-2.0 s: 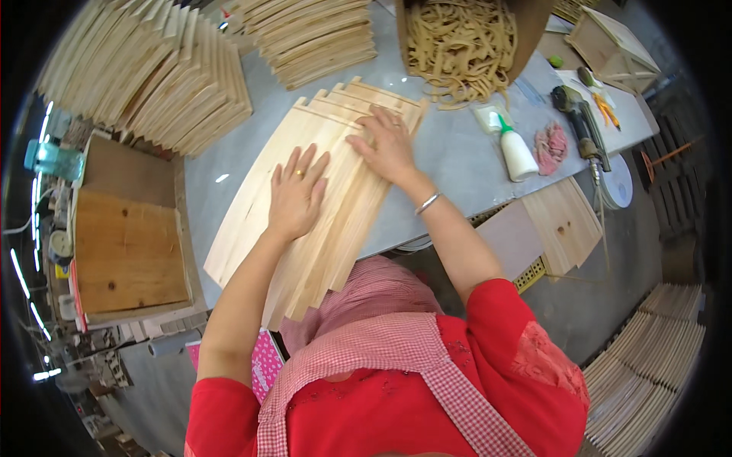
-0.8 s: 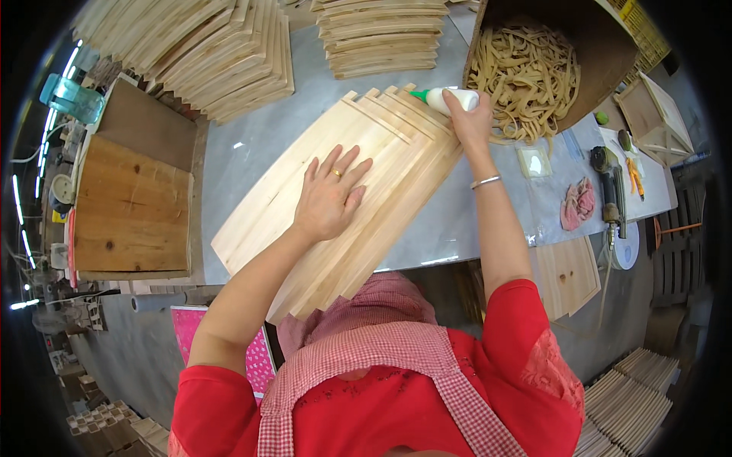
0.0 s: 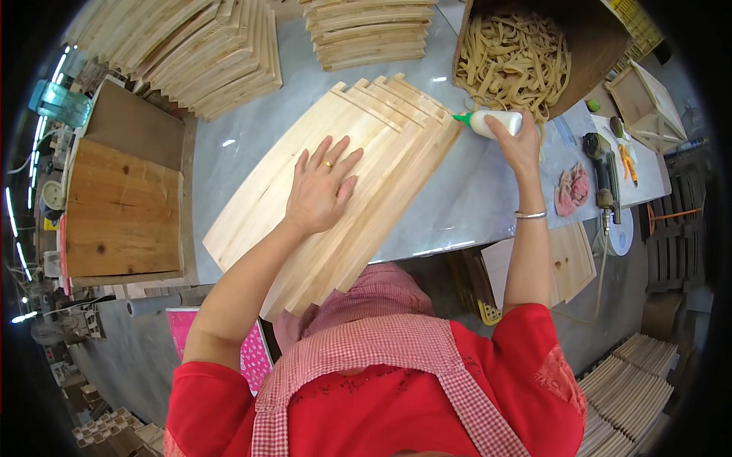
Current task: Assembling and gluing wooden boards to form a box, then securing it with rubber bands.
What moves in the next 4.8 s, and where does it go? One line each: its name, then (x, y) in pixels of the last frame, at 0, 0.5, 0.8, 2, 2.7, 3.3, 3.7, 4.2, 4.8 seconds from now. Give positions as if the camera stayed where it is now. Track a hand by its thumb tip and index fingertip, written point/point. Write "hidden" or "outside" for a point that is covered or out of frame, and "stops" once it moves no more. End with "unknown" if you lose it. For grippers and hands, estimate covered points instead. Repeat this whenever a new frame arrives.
white glue bottle with green nozzle: (494, 123) (438, 80) (441, 85) (476, 119) (408, 91) (423, 112) (376, 92) (458, 153) (456, 167)
right hand: (489, 120)/(509, 116) (431, 78)/(456, 78) (436, 82)/(458, 78) (471, 115)/(493, 111) (402, 88)/(428, 82) (424, 104)/(440, 107) (370, 90)/(397, 82) (464, 146)/(476, 148) (466, 159)/(471, 165)

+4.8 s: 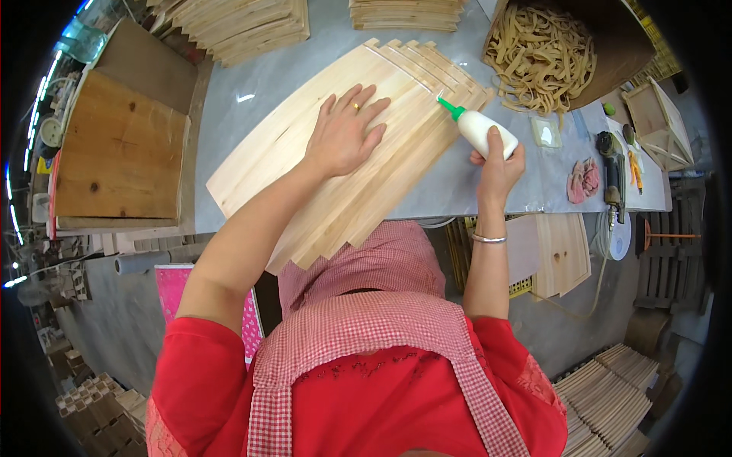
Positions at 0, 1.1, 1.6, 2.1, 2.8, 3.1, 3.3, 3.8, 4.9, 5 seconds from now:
white glue bottle with green nozzle: (484, 134) (325, 271) (486, 172) (501, 134) (372, 270) (359, 271) (378, 248) (517, 134) (390, 270) (390, 266)
left hand: (380, 129)/(384, 102) (387, 111)/(392, 91) (376, 118)/(384, 97) (374, 122)/(381, 102) (380, 117)/(385, 95) (383, 113)/(387, 91) (377, 113)/(384, 92) (371, 123)/(380, 102) (379, 117)/(383, 96) (381, 115)/(385, 95)
right hand: (494, 128)/(496, 136) (339, 263)/(353, 240) (499, 172)/(497, 168) (507, 130)/(509, 138) (381, 265)/(396, 244) (368, 268)/(382, 246) (386, 248)/(399, 228) (524, 131)/(523, 137) (398, 260)/(414, 244) (399, 257)/(416, 242)

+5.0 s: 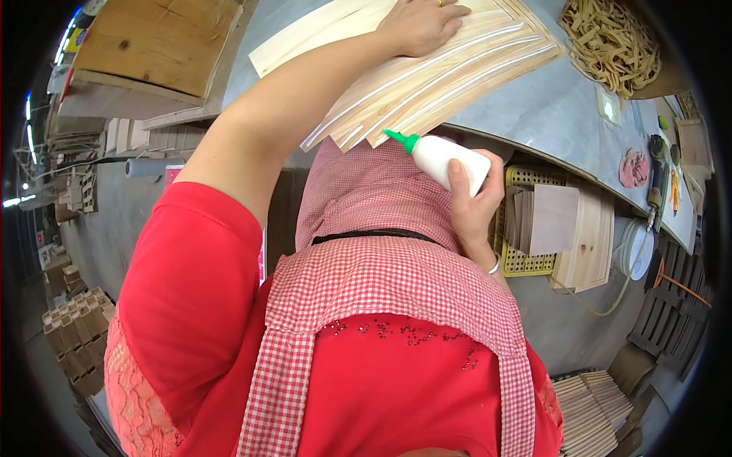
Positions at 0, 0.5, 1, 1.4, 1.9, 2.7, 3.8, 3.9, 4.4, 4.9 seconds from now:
white glue bottle with green nozzle: (448, 163) (528, 158) (595, 111) (597, 83) (581, 95) (496, 149) (617, 151) stops
pale tapered wooden board: (368, 57) (368, 57) (372, 38) (372, 38) (377, 37) (368, 52) (373, 43) (356, 38) outside outside
pale tapered wooden board: (417, 83) (417, 83) (427, 68) (427, 63) (429, 61) (410, 76) (422, 70) (422, 70) (405, 31) hidden
pale tapered wooden board: (446, 90) (446, 90) (455, 74) (460, 66) (465, 63) (448, 74) (465, 65) stops
pale tapered wooden board: (477, 91) (477, 91) (481, 82) (482, 75) (482, 76) (474, 86) (483, 86) stops
left hand: (456, 25)/(462, 11) (257, 119)/(268, 113) (315, 118)/(362, 120) (301, 113)/(352, 118) (310, 106)/(362, 108) (322, 106)/(376, 104) (261, 83)/(286, 78) (236, 74)/(263, 58) (157, 133)/(166, 90) (158, 148)/(170, 100)
right hand: (453, 165)/(473, 156) (545, 163)/(540, 155) (605, 115)/(598, 121) (605, 81)/(601, 93) (589, 92)/(588, 102) (499, 154)/(515, 143) (585, 126)/(598, 123) (524, 103)/(541, 88) (322, 94)/(322, 61) unknown

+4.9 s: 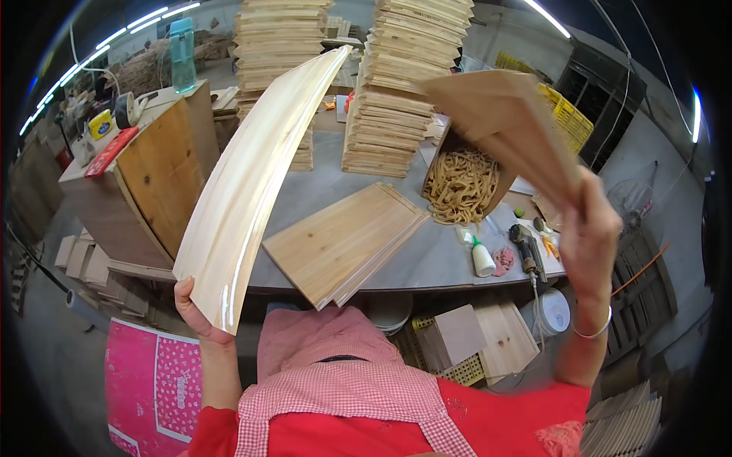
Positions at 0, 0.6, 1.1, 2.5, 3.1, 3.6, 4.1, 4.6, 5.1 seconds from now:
pale tapered wooden board: (246, 183) (275, 204) (251, 217) (229, 231) (264, 224) (270, 224) (261, 225) (261, 228) (284, 232)
pale tapered wooden board: (337, 238) (337, 238) (338, 277) (239, 218) stops
pale tapered wooden board: (381, 258) (381, 258) (381, 258) (351, 240) (355, 240) (377, 254) (349, 262) stops
left hand: (188, 280)/(204, 249) (237, 275)/(248, 244) (230, 277)/(240, 247) (187, 315)/(198, 287) (215, 289)/(229, 269) (220, 286)/(234, 264) (236, 294)/(234, 269) (265, 298)/(252, 281) (295, 312)/(290, 304)
right hand: (565, 193)/(564, 163) (520, 127)/(517, 116) (345, 226)/(348, 202) (281, 287)/(273, 255) (317, 291)/(311, 262) (396, 317)/(377, 294) (340, 318)/(322, 292) unknown

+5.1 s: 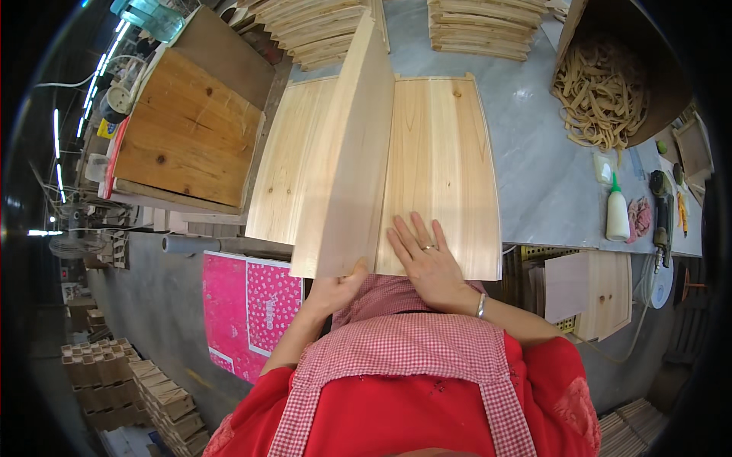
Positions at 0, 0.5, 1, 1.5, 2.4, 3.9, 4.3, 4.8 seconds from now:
pale tapered wooden board: (349, 154) (328, 156) (336, 155) (330, 156) (342, 157) (348, 155) (354, 157) (354, 139)
small square plywood panel: (566, 286) (566, 286) (566, 286) (572, 289) (436, 46) (415, 49) stops
left hand: (363, 264)/(360, 250) (331, 250)/(320, 238) (330, 246)/(320, 238) (332, 242)/(322, 229) (353, 261)/(350, 247) (362, 271)/(358, 267) (366, 273)/(363, 273) (364, 264)/(359, 253)
right hand: (410, 265)/(395, 230) (583, 214)/(597, 195) (619, 257)/(629, 262) (552, 321)/(562, 304) (480, 42)/(476, 36) (427, 41)/(438, 30) (426, 42)/(437, 34) (422, 40)/(428, 12)

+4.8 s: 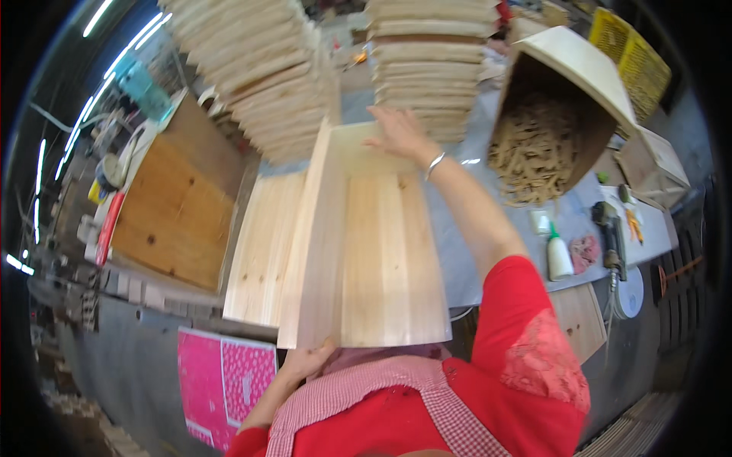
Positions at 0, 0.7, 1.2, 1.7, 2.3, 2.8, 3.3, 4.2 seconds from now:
pale tapered wooden board: (317, 234) (317, 244) (326, 241) (330, 250) (340, 250) (339, 255) (332, 243) (332, 243)
pale tapered wooden board: (581, 65) (590, 79) (506, 231) (470, 228) (466, 235) (460, 237) (455, 233) (412, 297)
pale tapered wooden board: (265, 246) (265, 246) (265, 246) (265, 246) (265, 246) (265, 246) (265, 246) (200, 221)
left hand: (333, 341)/(327, 332) (275, 265)/(263, 233) (323, 127)/(319, 119) (344, 125)/(347, 117) (349, 121)/(343, 125) (349, 127)/(350, 125) (301, 132)/(300, 133) (231, 294)/(210, 263)
right hand: (371, 140)/(377, 113) (588, 102)/(589, 99) (511, 315)/(531, 295) (473, 312)/(487, 295) (468, 325)/(473, 313) (460, 332)/(464, 317) (466, 334)/(469, 315) (524, 344)/(536, 329)

